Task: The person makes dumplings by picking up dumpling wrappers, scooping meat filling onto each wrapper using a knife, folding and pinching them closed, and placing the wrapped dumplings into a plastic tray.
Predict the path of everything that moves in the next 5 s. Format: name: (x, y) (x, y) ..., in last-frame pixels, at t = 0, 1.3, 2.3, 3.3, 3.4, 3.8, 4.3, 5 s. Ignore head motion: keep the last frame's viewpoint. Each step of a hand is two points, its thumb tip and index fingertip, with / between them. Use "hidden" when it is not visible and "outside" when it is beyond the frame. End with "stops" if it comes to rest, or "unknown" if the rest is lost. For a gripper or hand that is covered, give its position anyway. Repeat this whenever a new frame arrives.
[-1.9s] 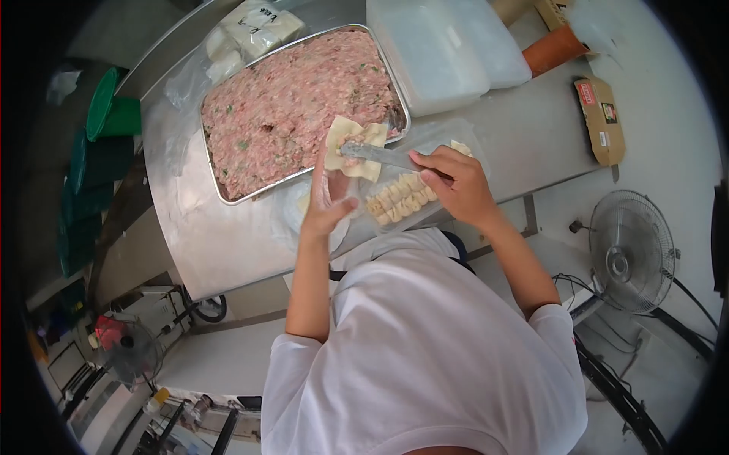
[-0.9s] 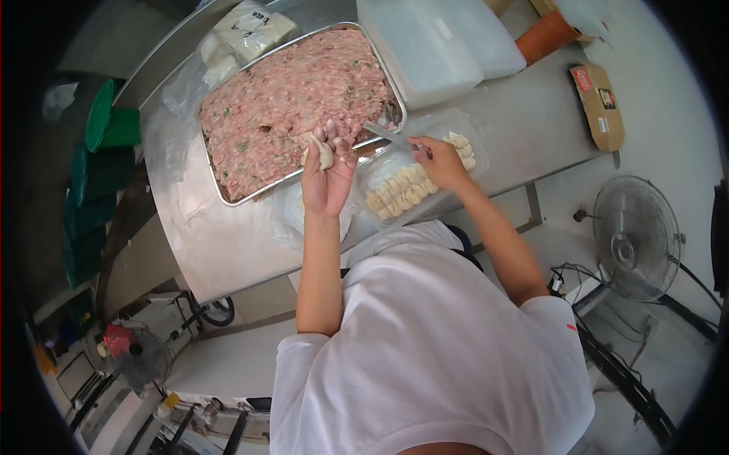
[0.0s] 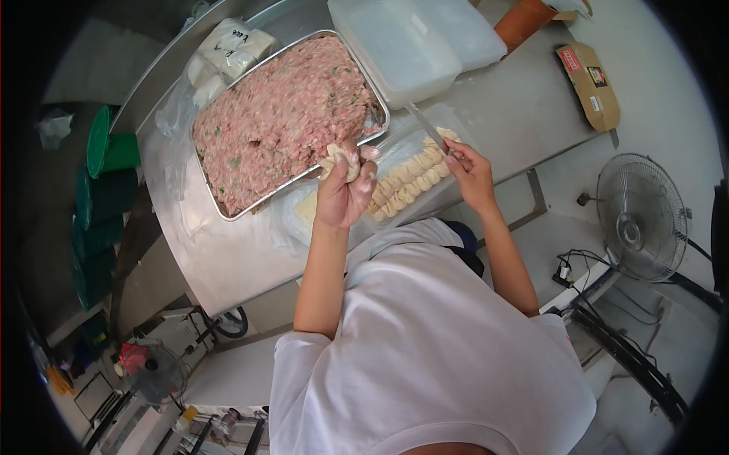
metal table knife: (434, 134) (499, 150) (487, 142) (392, 157) (392, 158) (377, 175) (331, 191) (344, 132)
square dumpling wrapper / dumpling: (343, 160) (420, 147) stops
square dumpling wrapper / dumpling: (308, 209) (308, 209) (308, 209) (308, 209) (317, 204) (292, 214) (289, 204) (329, 215)
left hand: (333, 153)/(346, 155) (431, 150)/(421, 136) (419, 152)/(426, 131) (323, 209)/(319, 210) (324, 209)/(320, 209) (281, 210)/(285, 207) (290, 207)/(285, 192) (324, 216)/(318, 199)
right hand: (448, 156)/(446, 138) (502, 166)/(504, 152) (489, 160)/(491, 147) (409, 174)/(404, 159) (409, 175)/(404, 160) (394, 183)/(387, 169) (323, 209)/(321, 186) (371, 143)/(361, 134)

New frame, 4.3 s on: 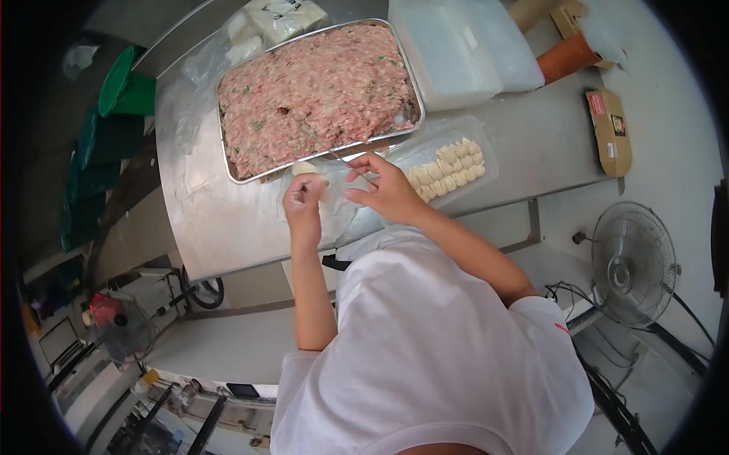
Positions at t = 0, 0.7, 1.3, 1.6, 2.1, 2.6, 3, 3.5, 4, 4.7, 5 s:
metal table knife: (360, 173) (386, 119) (404, 117) (378, 133) (370, 135) (361, 158) (366, 155) (368, 146) (386, 134) (374, 153) (366, 127)
square dumpling wrapper / dumpling: (309, 179) (345, 199) (328, 201) (336, 191) (314, 193) (318, 159) (323, 158) (331, 160) (332, 163) (336, 149) (318, 142)
left hand: (310, 181)/(309, 165) (343, 198)/(341, 180) (316, 192)/(327, 177) (323, 183)/(333, 171) (303, 183)/(308, 173) (290, 155)/(309, 137) (294, 144)/(316, 121) (299, 153)/(324, 137) (310, 152)/(333, 139) (320, 153)/(330, 133) (304, 147)/(312, 126)
right hand: (348, 189)/(350, 166) (409, 136)/(401, 125) (413, 108)/(411, 109) (387, 132)/(385, 131) (375, 130)/(369, 126) (387, 172)/(370, 161) (391, 167)/(378, 157) (396, 159)/(377, 148) (418, 149)/(398, 133) (405, 160)/(386, 148) (391, 136)/(376, 123)

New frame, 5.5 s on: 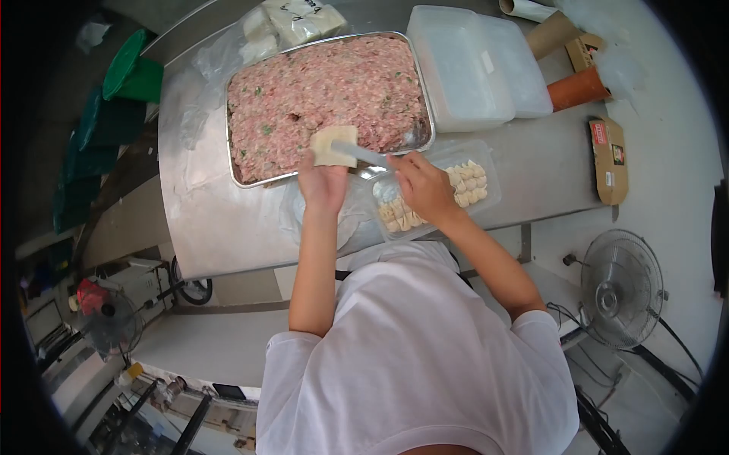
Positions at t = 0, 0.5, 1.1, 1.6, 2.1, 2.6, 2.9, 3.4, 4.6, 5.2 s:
metal table knife: (379, 160) (410, 149) (404, 146) (399, 160) (388, 176) (421, 164) (430, 146) (506, 179) (518, 196) (463, 176)
square dumpling wrapper / dumpling: (334, 147) (295, 192) (329, 173) (329, 161) (335, 170) (351, 167) (318, 168) (381, 171) (444, 181) (417, 154)
left hand: (309, 145)/(323, 127) (282, 191)/(283, 174) (309, 169)/(317, 153) (303, 160)/(316, 143) (345, 194)/(324, 142) (360, 169)/(353, 165) (298, 149)/(317, 164) (343, 146)/(369, 173) (440, 189)/(447, 173) (426, 160)/(414, 149)
right hand: (399, 174)/(391, 156) (421, 147)/(410, 144) (417, 147)/(405, 142) (431, 183)/(411, 162) (418, 187)/(400, 173) (456, 164)/(429, 154) (447, 160)/(437, 149) (514, 203)/(512, 187) (520, 218)/(522, 205) (472, 197)/(469, 181)

